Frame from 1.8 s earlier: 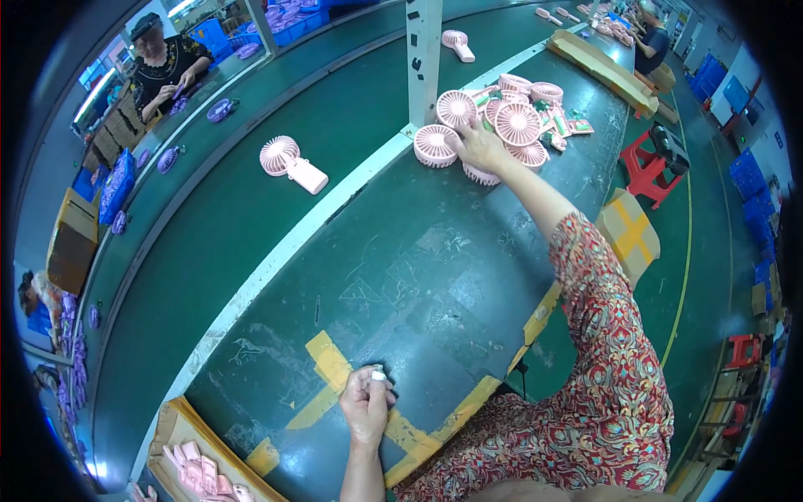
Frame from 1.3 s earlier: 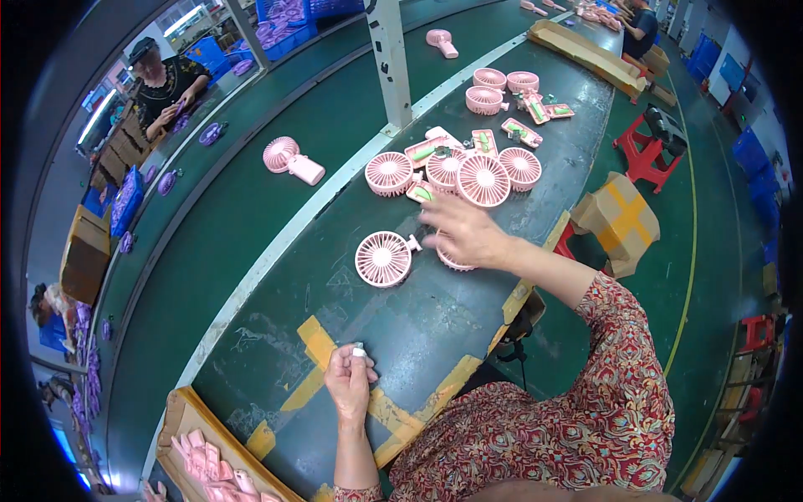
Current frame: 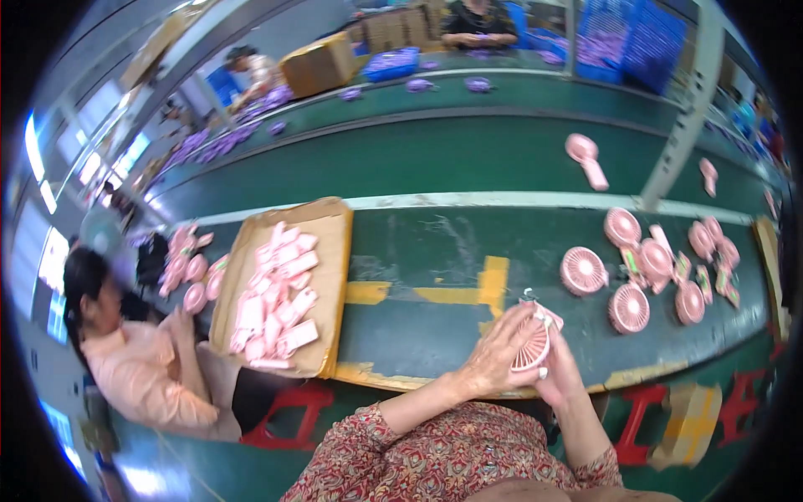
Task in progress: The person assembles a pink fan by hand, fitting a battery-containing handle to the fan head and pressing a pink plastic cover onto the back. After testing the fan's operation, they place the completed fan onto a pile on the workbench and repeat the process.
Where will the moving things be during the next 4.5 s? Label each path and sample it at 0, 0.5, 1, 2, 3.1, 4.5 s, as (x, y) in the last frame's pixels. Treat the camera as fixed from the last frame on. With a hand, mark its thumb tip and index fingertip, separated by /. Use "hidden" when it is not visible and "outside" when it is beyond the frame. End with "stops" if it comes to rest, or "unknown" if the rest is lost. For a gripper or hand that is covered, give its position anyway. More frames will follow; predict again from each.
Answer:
pink fan head: (529, 344) (468, 348) (455, 364) (464, 323) (486, 311) (477, 312)
pink fan handle with battery: hidden (502, 313) (516, 318) (504, 374) (501, 365) (494, 368)
left hand: (535, 372)/(540, 315) (464, 375)/(473, 325) (451, 378)/(444, 340) (476, 315)/(465, 280) (481, 351)/(480, 344) (475, 353)/(482, 344)
right hand: (554, 325)/(527, 320) (508, 324)/(508, 300) (515, 329)/(522, 311) (492, 360)/(479, 361) (501, 341)/(487, 347) (500, 343)/(483, 347)

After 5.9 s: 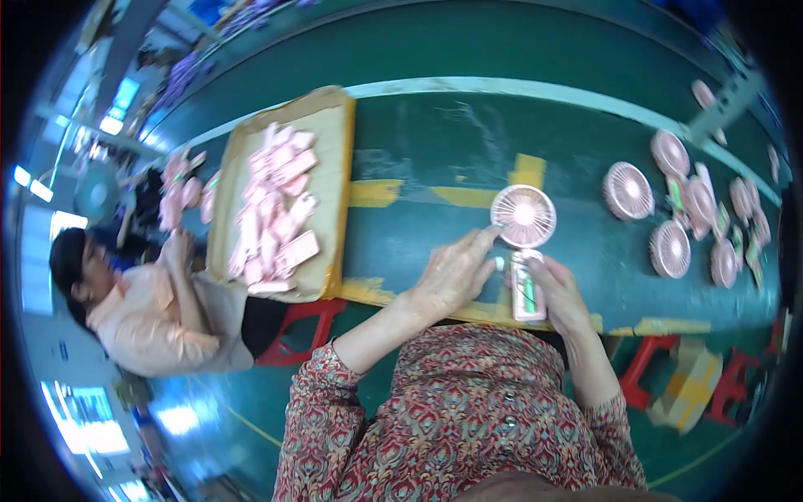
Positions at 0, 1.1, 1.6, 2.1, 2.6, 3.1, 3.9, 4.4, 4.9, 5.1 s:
pink fan head: (523, 216) (565, 208) (595, 206) (619, 206) (605, 207) (597, 207) (573, 210) (584, 206) (599, 209) (593, 206)
pink fan handle with battery: (528, 286) (554, 273) (582, 267) (610, 259) (598, 261) (586, 262) (561, 266) (563, 266) stops
pink plastic handle cover: (296, 250) (477, 249) (498, 270) (528, 273) (530, 274) (533, 276) (533, 276) (542, 276) (554, 275) (553, 273)
left hand: (484, 259)/(490, 227) (460, 266)/(458, 230) (488, 297)/(468, 266) (510, 305)/(494, 258) (509, 307)/(491, 264) (507, 313)/(494, 267) (510, 320)/(499, 273) (523, 298)/(520, 304) (525, 307)/(519, 299) (521, 305)/(514, 298)
right hand: (530, 259)/(516, 260) (531, 252)/(518, 252) (530, 259)/(514, 253) (528, 283)/(511, 251) (516, 293)/(504, 251) (519, 293)/(510, 249) (514, 279)/(515, 250) (534, 274)/(523, 251) (540, 278)/(531, 255) (535, 273)/(527, 255)

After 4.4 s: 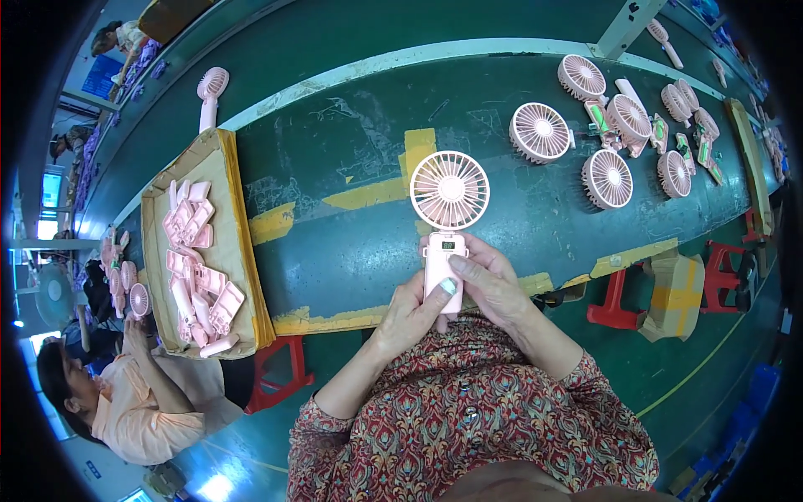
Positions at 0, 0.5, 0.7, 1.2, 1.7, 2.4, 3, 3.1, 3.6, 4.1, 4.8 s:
pink fan head: (449, 191) (469, 190) (464, 185) (476, 87) outside outside stops
pink fan handle with battery: (444, 271) (451, 270) (452, 265) (438, 168) (358, 26) (448, 7) stops
pink plastic handle cover: (444, 271) (451, 270) (452, 265) (438, 168) (358, 26) (448, 7) stops
pink fan head: (540, 132) (540, 132) (540, 132) (540, 132) (516, 154) (396, 225) (390, 251) (389, 249) (360, 208) (406, 229) (415, 230)
pink fan handle with battery: (597, 118) (597, 118) (597, 118) (597, 118) (591, 118) (485, 170) (478, 195) (484, 208) (485, 246) (476, 278) (468, 296)
left hand: (451, 284)/(454, 287) (457, 291)/(450, 284) (453, 290)/(446, 283) (406, 207)/(411, 204) (359, 47)/(342, 28) (406, 207)/(388, 154) (388, 270)/(369, 221) (390, 266)/(368, 226) (357, 213)/(335, 168) (408, 234)/(383, 168) (417, 230)/(408, 179)
right hand: (453, 257)/(437, 234) (459, 261)/(445, 237) (453, 257)/(442, 237) (491, 193)/(514, 156) (496, 183)/(523, 140) (511, 205)/(523, 161) (480, 196)/(465, 175) (490, 205)/(479, 185) (470, 245)/(465, 240) (457, 267)/(444, 266) (448, 276)/(439, 287)

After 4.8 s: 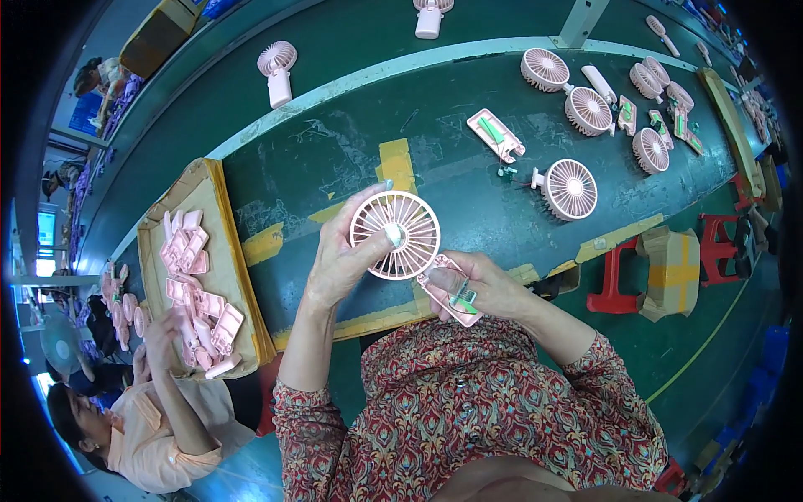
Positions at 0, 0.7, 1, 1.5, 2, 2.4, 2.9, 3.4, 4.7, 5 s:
pink fan head: (395, 235) (393, 204) (390, 199) (392, 195) (401, 200) (408, 197) stops
pink fan handle with battery: (452, 291) (447, 272) (450, 267) (444, 266) (444, 267) (450, 265) stops
left hand: (397, 234)/(384, 188) (408, 249)/(411, 236) (402, 242)/(408, 236) (404, 236)/(409, 229) (399, 255)/(390, 232) (435, 255)/(434, 238) (422, 253)/(420, 240) (410, 256)/(412, 249) (426, 274)/(432, 246) (428, 271)/(437, 251)
right hand: (431, 275)/(426, 288) (417, 258)/(426, 251) (436, 245)/(444, 234) (427, 232)/(421, 224) (425, 240)/(418, 244) (438, 243)/(428, 238) (436, 236)/(425, 241) (449, 222)/(428, 239) (439, 257)/(421, 247) (441, 255)/(424, 243)

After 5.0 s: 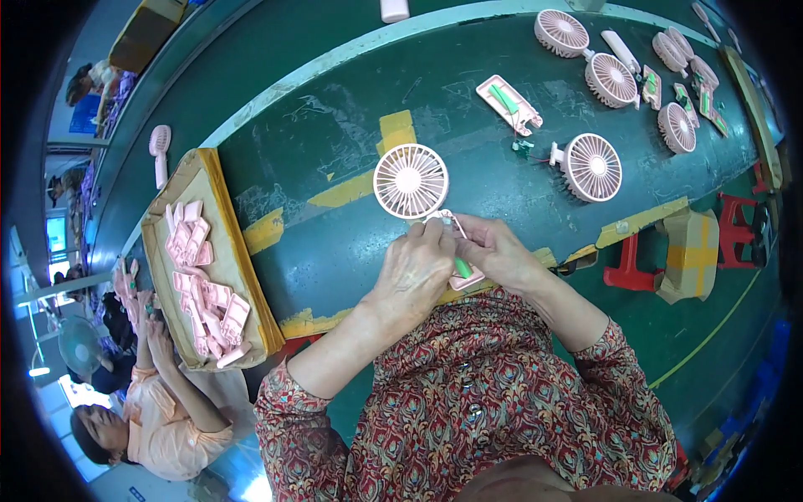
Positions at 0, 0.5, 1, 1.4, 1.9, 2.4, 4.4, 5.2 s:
pink fan head: (410, 181) (401, 197) (378, 207) (370, 209) (394, 197) (410, 188) (421, 183) (427, 166)
pink fan handle with battery: (457, 256) (454, 268) (434, 271) (426, 271) (427, 270) (435, 263) (443, 259) (431, 257)
pink plastic handle cover: hidden hidden hidden (225, 325) (242, 263) (375, 258) (439, 259) (431, 257)
left hand: (435, 259)/(445, 237) (425, 239)/(431, 195) (212, 286)/(203, 270) (245, 324)/(229, 298) (246, 266)/(240, 254) (373, 285)/(345, 250) (439, 298)/(407, 254) (446, 268)/(449, 265)
right hand: (449, 240)/(431, 227) (445, 217)/(437, 234) (458, 216)/(446, 221) (460, 213)/(447, 220) (444, 228)/(434, 232) (444, 232)/(431, 234) (445, 267)/(424, 228) (453, 240)/(435, 219)

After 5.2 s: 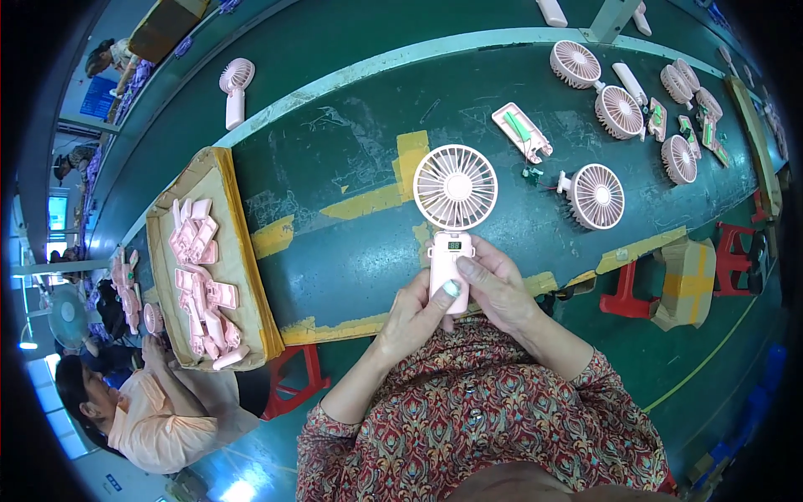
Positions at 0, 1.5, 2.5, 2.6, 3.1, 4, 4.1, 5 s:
pink fan head: (455, 187) outside stops
pink fan handle with battery: (450, 272) (511, 14) stops
pink plastic handle cover: (450, 272) (511, 14) stops
pink fan head: (596, 197) (596, 197) (520, 190) (517, 199) (417, 198) (454, 220) (450, 220) (443, 220)
pink fan handle with battery: (522, 132) (455, 248) (500, 259) (500, 263) (510, 273) (499, 275) (502, 266) (490, 273)
left hand: (453, 285)/(454, 283) (408, 72)/(394, 56) (498, 200)/(478, 161) (499, 210)/(478, 161) (375, 206)/(399, 168) (436, 232)/(430, 201) (432, 234)/(424, 202) (429, 237)/(421, 204)
right hand: (462, 258)/(445, 237) (471, 263)/(442, 253) (494, 273)/(514, 227) (496, 272)/(512, 235) (503, 256)/(488, 260) (476, 277)/(468, 258) (482, 263)/(477, 245) (468, 274)/(461, 255)

